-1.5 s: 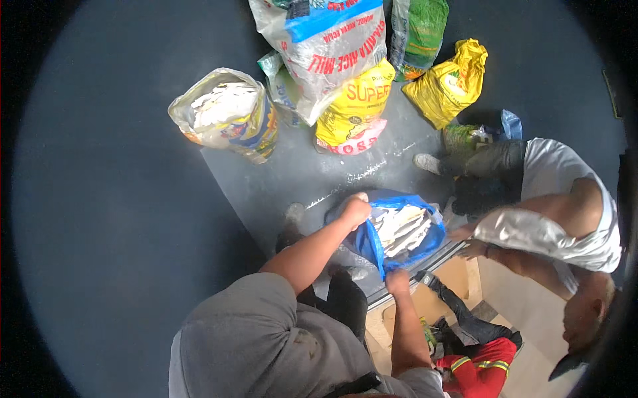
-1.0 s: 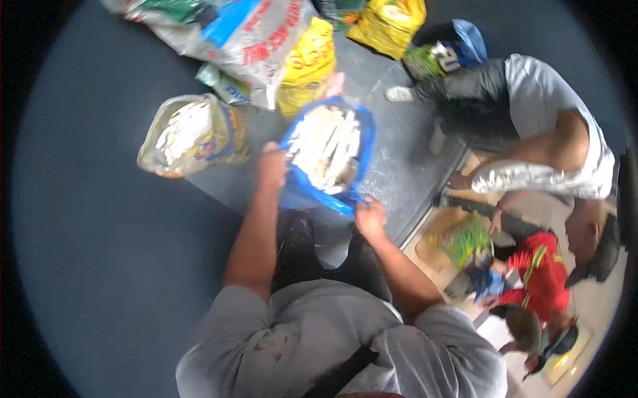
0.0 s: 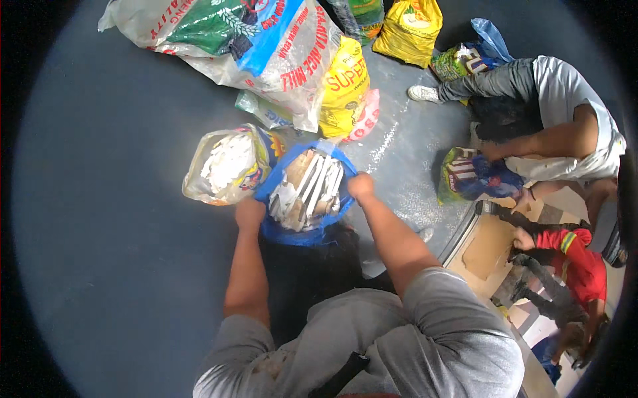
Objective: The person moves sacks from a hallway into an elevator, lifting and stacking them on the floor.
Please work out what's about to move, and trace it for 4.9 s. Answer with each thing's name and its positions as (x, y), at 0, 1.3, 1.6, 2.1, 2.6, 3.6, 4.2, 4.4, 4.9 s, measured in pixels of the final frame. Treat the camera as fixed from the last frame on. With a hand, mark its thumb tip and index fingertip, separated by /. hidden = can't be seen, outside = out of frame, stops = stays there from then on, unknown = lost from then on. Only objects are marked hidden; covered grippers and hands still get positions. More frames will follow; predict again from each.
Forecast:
large blue sack of white debris: (305, 192) (310, 174) stops
small blue sack: hidden (543, 300) (543, 300) (466, 200) (456, 200) (444, 210) (374, 159) (401, 161) (389, 145)
left hand: (256, 199)/(253, 200) (481, 244)/(492, 220) (516, 277)/(527, 248) (492, 221)/(470, 205) (489, 218)/(472, 214) (434, 184)/(433, 185) (380, 131)/(374, 118) (410, 148)/(411, 132) (467, 215)/(467, 198)
right hand: (348, 180)/(353, 178) (496, 297)/(486, 301) (519, 290)/(515, 300) (494, 235)/(490, 235) (481, 221)/(473, 217) (457, 204)/(451, 205) (385, 186)/(386, 189) (433, 220)/(434, 219) (498, 286)/(491, 285)

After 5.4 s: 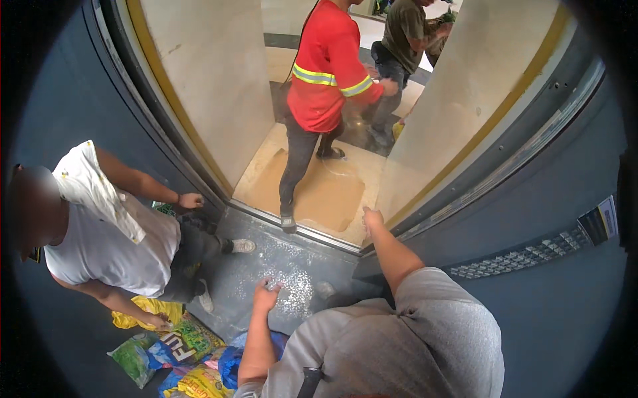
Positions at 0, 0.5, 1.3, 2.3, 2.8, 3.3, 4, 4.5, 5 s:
green and white printed sack: hidden (412, 44) (412, 44) (252, 314) (236, 396) (235, 388) (245, 379) stops
large white OMA sack: hidden hidden hidden hidden hidden hidden (363, 94) (345, 131) (272, 233)
left hand: (279, 283)/(269, 279) (263, 312)/(254, 312) (332, 195)/(293, 162) (187, 334)/(192, 331) outside outside (255, 290)/(238, 277) (341, 179)/(302, 103) (169, 260)/(178, 270)
right hand: (363, 203)/(364, 209) (366, 213)/(368, 215) (385, 130)/(399, 132) (239, 285)/(239, 285) (224, 392)/(233, 380) (238, 378)/(235, 358) (356, 206)/(372, 205) (381, 150)/(388, 135) (259, 262)/(256, 237)

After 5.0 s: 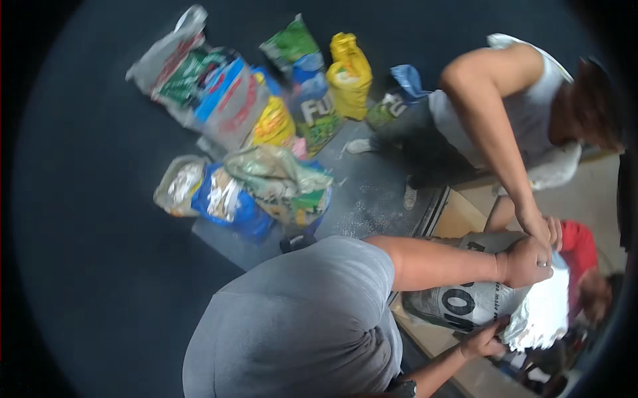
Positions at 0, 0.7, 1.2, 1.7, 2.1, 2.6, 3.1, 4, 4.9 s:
large white OMA sack: (483, 289) (176, 169) (161, 149) (177, 130) (179, 138) (181, 146) (183, 153) stops
yellow rice sack with red print: hidden hidden hidden hidden hidden hidden (492, 351) (492, 351) (493, 300)
right hand: (507, 319)/(520, 318) (299, 137)/(307, 86) (128, 158)/(141, 138) (240, 146)/(256, 131) (367, 241)/(372, 249) (394, 318)/(386, 323) (385, 316)/(377, 322) (458, 336)/(449, 333) (516, 330)/(520, 323)

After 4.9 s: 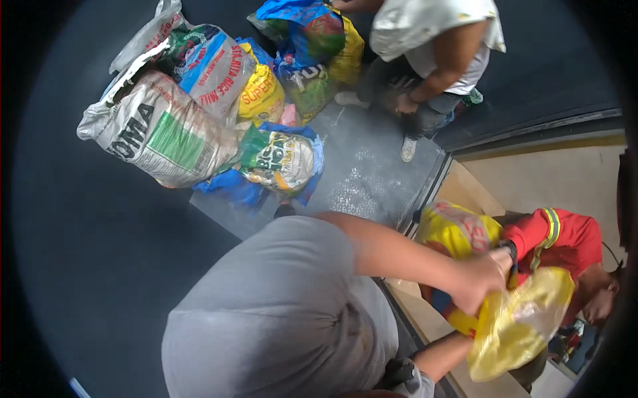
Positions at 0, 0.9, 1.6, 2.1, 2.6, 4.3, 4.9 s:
yellow rice sack with red print: (483, 274) (359, 113) (343, 131) (333, 134) stops
pink and white Sakura sack: hidden hidden hidden (519, 303) (519, 303) (367, 140) (297, 88)
left hand: (481, 310)/(487, 300) (349, 105)/(348, 98) (327, 125)/(326, 122) (306, 163)/(306, 155) (405, 243)/(415, 223) (372, 69)/(371, 73) (285, 41)/(272, 36)
right hand: (509, 311)/(515, 304) (389, 95)/(383, 95) (361, 125)/(368, 127) (392, 259)/(396, 267) (449, 332)/(446, 333) (329, 127)/(331, 129) (274, 123)/(268, 102)

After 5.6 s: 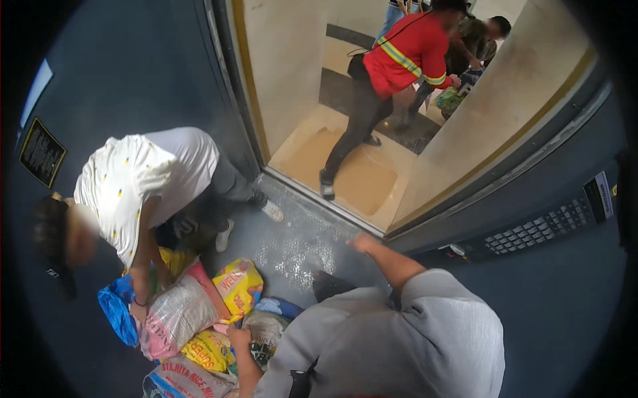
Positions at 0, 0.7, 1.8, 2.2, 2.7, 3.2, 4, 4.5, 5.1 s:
blue and green Fuji sack: (454, 97) (454, 97) (454, 97) (389, 129) (250, 245) (216, 313) (240, 320) stops
white sack with pink trim: hidden hidden hidden hidden hidden hidden (427, 97) (427, 97) (378, 172)
left hand: (248, 323)/(233, 321) (350, 200)/(335, 188) (425, 113)/(385, 78) (346, 90)/(342, 95) (195, 217)/(205, 221) (176, 314)/(178, 317) (238, 281)/(226, 275) (364, 186)/(340, 150) (352, 158)/(337, 151)
right hand: (345, 242)/(355, 235) (450, 131)/(451, 140) (456, 95)/(477, 87) (416, 87)/(410, 93) (253, 232)/(252, 227) (203, 349)/(217, 343) (311, 232)/(321, 230) (446, 172)/(461, 173) (391, 155)/(387, 153)

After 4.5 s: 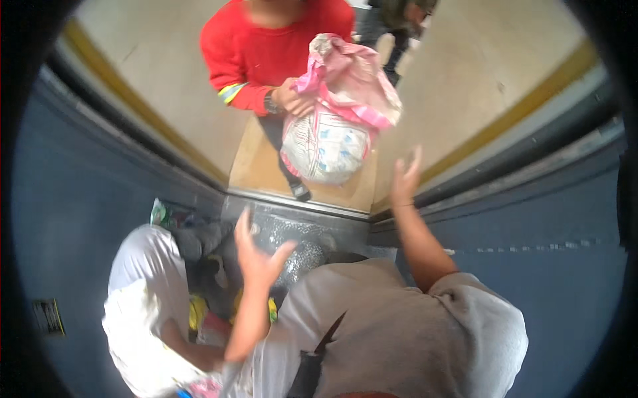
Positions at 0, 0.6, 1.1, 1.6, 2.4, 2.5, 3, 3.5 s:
white sack with pink trim: (336, 114) (315, 191) (306, 309) outside outside outside hidden hidden
left hand: (289, 241)/(245, 213) (269, 200)/(251, 200) (283, 331)/(285, 331) outside (286, 356)/(290, 357) (270, 331)/(275, 334) (227, 181)/(225, 183) (265, 59)/(260, 65)
right hand: (392, 159)/(412, 148) (313, 173)/(310, 167) (312, 293)/(320, 291) outside (352, 155)/(356, 154) (368, 153)/(376, 153) (390, 179)/(396, 182) (351, 168)/(358, 173)

